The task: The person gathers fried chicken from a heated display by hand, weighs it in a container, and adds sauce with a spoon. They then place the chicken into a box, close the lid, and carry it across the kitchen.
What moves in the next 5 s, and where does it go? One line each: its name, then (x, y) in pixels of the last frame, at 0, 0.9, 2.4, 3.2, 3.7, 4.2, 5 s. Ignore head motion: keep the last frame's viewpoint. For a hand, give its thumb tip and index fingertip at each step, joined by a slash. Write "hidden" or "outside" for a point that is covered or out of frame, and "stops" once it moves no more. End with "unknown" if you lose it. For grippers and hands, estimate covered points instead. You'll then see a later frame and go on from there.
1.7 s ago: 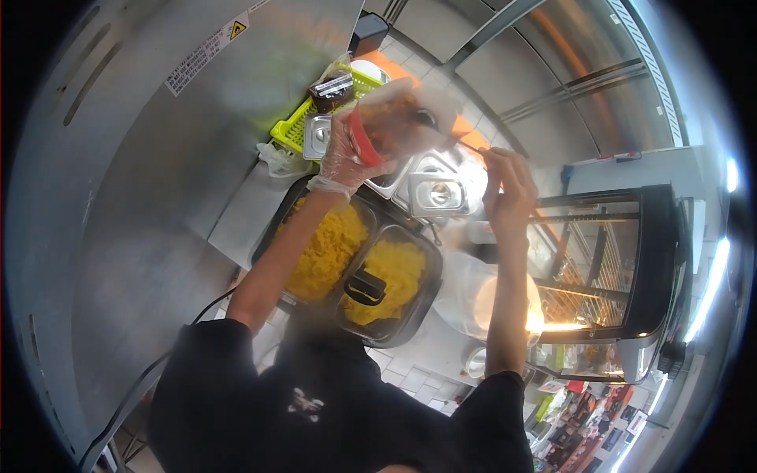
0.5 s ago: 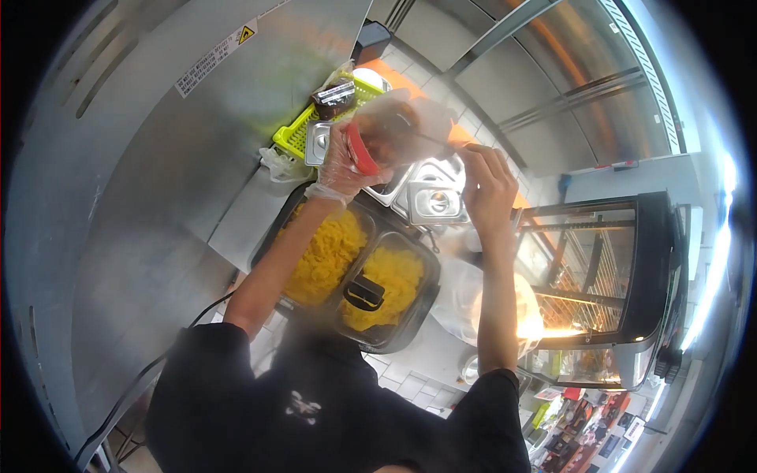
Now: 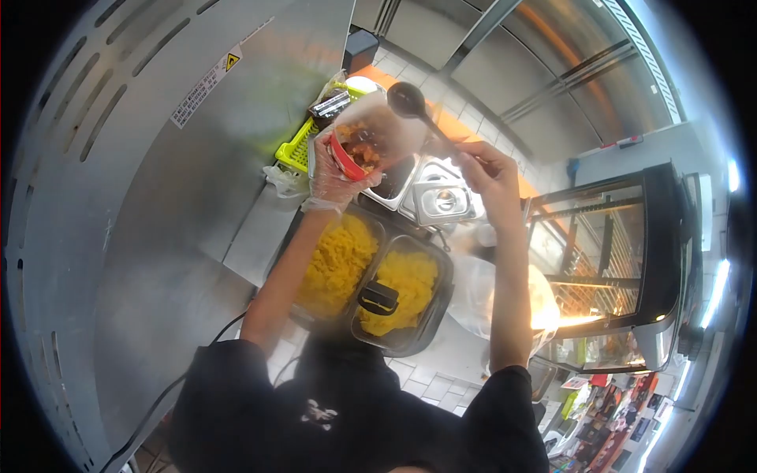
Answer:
red paper takeout box with chicken: (362, 144) (246, 213) (326, 238) outside outside outside (589, 454)
dark sauce spoon: (423, 116) (443, 145) (443, 145) hidden hidden hidden hidden
small steel pan lid: (313, 154) (322, 157) (410, 186) hidden hidden hidden hidden
left hand: (382, 177)/(344, 129) (274, 236)/(238, 217) (328, 281)/(301, 234) outside outside outside (575, 452)/(576, 448)
right hand: (462, 158)/(456, 153) (331, 154)/(338, 151) (399, 283)/(406, 250) outside outside outside (584, 454)/(586, 452)

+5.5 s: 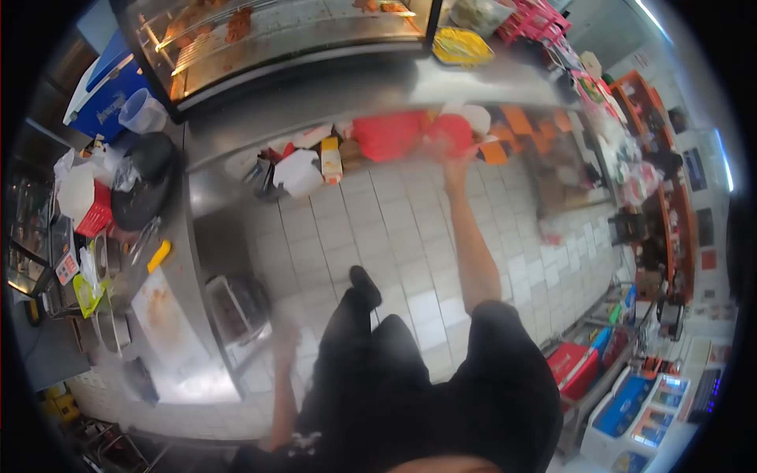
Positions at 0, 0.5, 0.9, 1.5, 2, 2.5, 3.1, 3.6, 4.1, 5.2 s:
red paper takeout box with chicken: (453, 132) (438, 71) (438, 71) (438, 71) (438, 71) (438, 71) (438, 71) (438, 71) hidden hidden
white clamshell box with green and orange print: (331, 160) (331, 160) (331, 160) (329, 160) (325, 159) (300, 180) (288, 426) (161, 426) (90, 363) (55, 240)
left hand: (295, 327)/(292, 324) (328, 267)/(325, 266) (345, 225)/(345, 227) (347, 247)/(347, 250) (348, 244)/(350, 246) (346, 263)/(336, 269) (322, 444)/(321, 445) (224, 458)/(224, 457) (208, 466)/(211, 463) (72, 353)/(76, 352)
right hand: (433, 148)/(462, 131) (428, 101)/(447, 102) (337, 177)/(336, 183) (340, 169)/(341, 168) (337, 155)/(333, 156) (320, 183)/(321, 169) (277, 410)/(281, 407) (146, 390)/(145, 384) (90, 345)/(90, 340) (83, 259)/(83, 246)

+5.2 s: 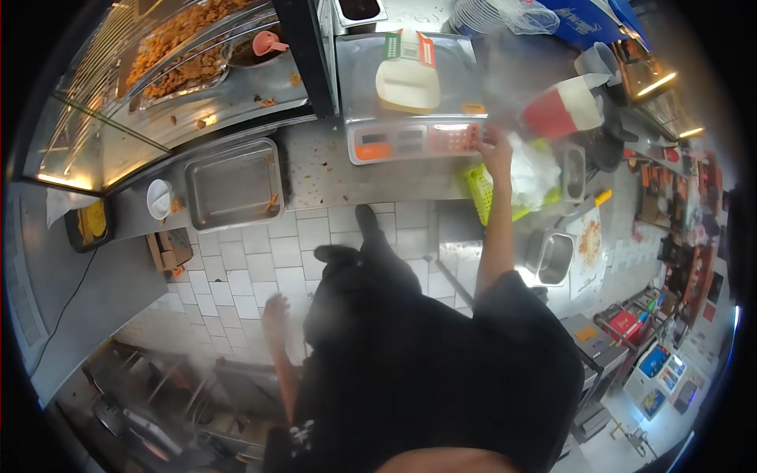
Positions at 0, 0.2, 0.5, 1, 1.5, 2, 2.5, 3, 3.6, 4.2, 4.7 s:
handful of fried chicken pieces: hidden hidden hidden hidden hidden hidden hidden (180, 85) (190, 82) (421, 70) (413, 79)
left hand: (280, 302)/(279, 295) (266, 275)/(265, 270) (253, 252)/(251, 244) (264, 242)/(262, 233) (266, 240)/(264, 230) (201, 68)/(185, 65) (181, 65)/(174, 69) (178, 69)/(171, 64) (187, 82)/(193, 69) (441, 76)/(440, 63) (428, 82)/(418, 53)
right hand: (475, 143)/(489, 127) (473, 144)/(485, 128) (474, 143)/(488, 129) (473, 142)/(486, 127) (471, 138)/(486, 126) (362, 225)/(364, 224) (383, 204)/(385, 201) (371, 199)/(373, 196) (374, 210)/(377, 208) (431, 199)/(430, 195) (445, 204)/(444, 200)

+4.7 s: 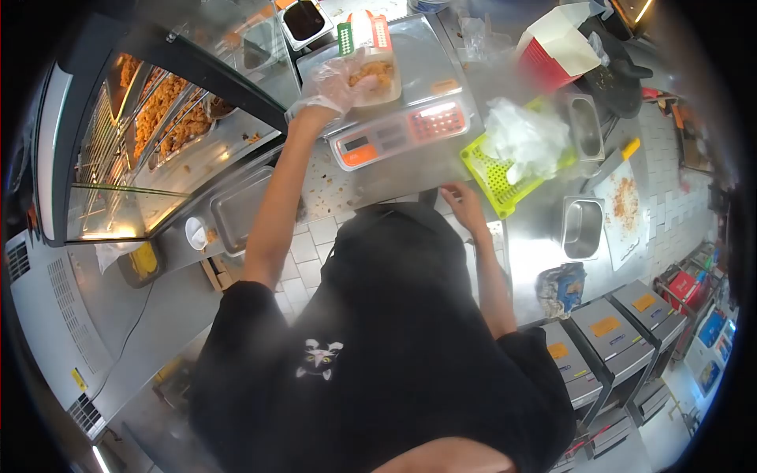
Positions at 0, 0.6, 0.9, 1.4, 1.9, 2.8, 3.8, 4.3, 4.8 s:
sliding glass display door: (116, 210) (116, 210) (116, 210) (117, 212) (132, 196) (173, 125) (177, 133) stops
left hand: (374, 79)/(360, 53) (274, 185)/(271, 182) (227, 243)/(238, 242) (222, 273)/(227, 270) (221, 269)/(227, 267) (198, 255)/(204, 249) (174, 264)/(188, 252) (239, 185)/(241, 178) (442, 244)/(430, 209)
right hand: (443, 191)/(444, 186) (408, 167)/(409, 167) (231, 204)/(228, 192) (155, 206)/(158, 192) (174, 182)/(179, 180) (230, 158)/(214, 128) (192, 265)/(167, 251) (288, 208)/(272, 175) (438, 183)/(455, 165)

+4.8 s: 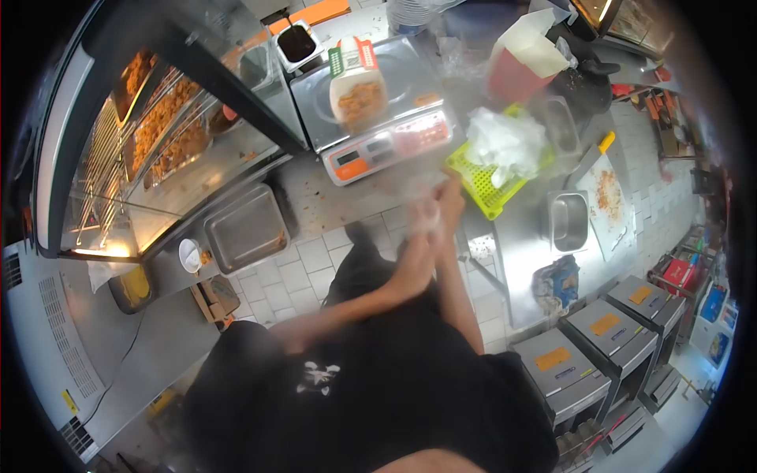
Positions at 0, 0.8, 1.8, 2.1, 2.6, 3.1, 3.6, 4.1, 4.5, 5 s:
white clamshell box with green and orange print: (356, 86) (366, 79) (639, 302) (666, 289) (683, 208) (684, 124) (680, 87) (680, 80) stops
handful of fried chicken pieces: (360, 102) (369, 102) (630, 308) (659, 283) (679, 203) (681, 116) (677, 80) (677, 77) hidden hidden
left hand: (437, 241)/(423, 209) (348, 105)/(346, 107) (637, 294)/(631, 291) (669, 273)/(664, 272) (682, 193)/(676, 193) (681, 105)/(677, 108) (684, 94)/(685, 91) (678, 88)/(677, 83) (669, 72)/(666, 71) (675, 76)/(671, 72)
right hand: (428, 186)/(442, 168) (533, 278)/(539, 276) (653, 305)/(646, 291) (673, 298)/(668, 291) (690, 215)/(687, 211) (692, 136)/(691, 132) (682, 99)/(681, 97) (686, 90)/(685, 89) (671, 73)/(669, 76) (675, 73)/(671, 72)

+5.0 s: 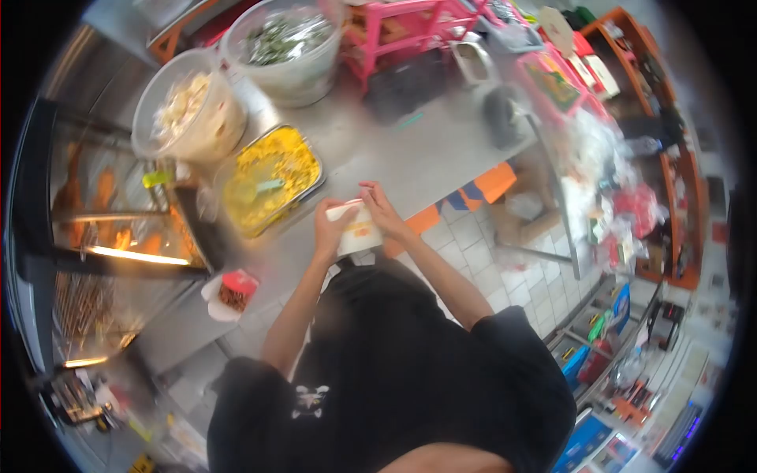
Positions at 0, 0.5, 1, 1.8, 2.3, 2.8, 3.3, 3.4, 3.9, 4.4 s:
red paper takeout box with chicken: (231, 293) (231, 293) (231, 293) (231, 293) (231, 293) (256, 276) (359, 200) (361, 191) (361, 191) hidden
white clamshell box with green and orange print: (355, 227) (338, 224) (379, 216) (385, 254) (382, 182) (415, 152) stops
left hand: (353, 211)/(341, 204) (327, 209)/(315, 209) (376, 204)/(358, 190) (394, 253)/(392, 235) (196, 336)/(199, 322) (219, 292)/(238, 266) (313, 221)/(323, 191) (326, 222)/(324, 202) (537, 297)/(528, 299) (633, 306)/(631, 303)
right hand: (364, 192)/(360, 188) (515, 127)/(514, 129) (480, 150)/(479, 153) (418, 241)/(391, 217) (392, 182)/(396, 177) (416, 251)/(417, 249) (462, 319)/(461, 317) (476, 332)/(472, 332) (584, 316)/(582, 312) (699, 351)/(707, 350)

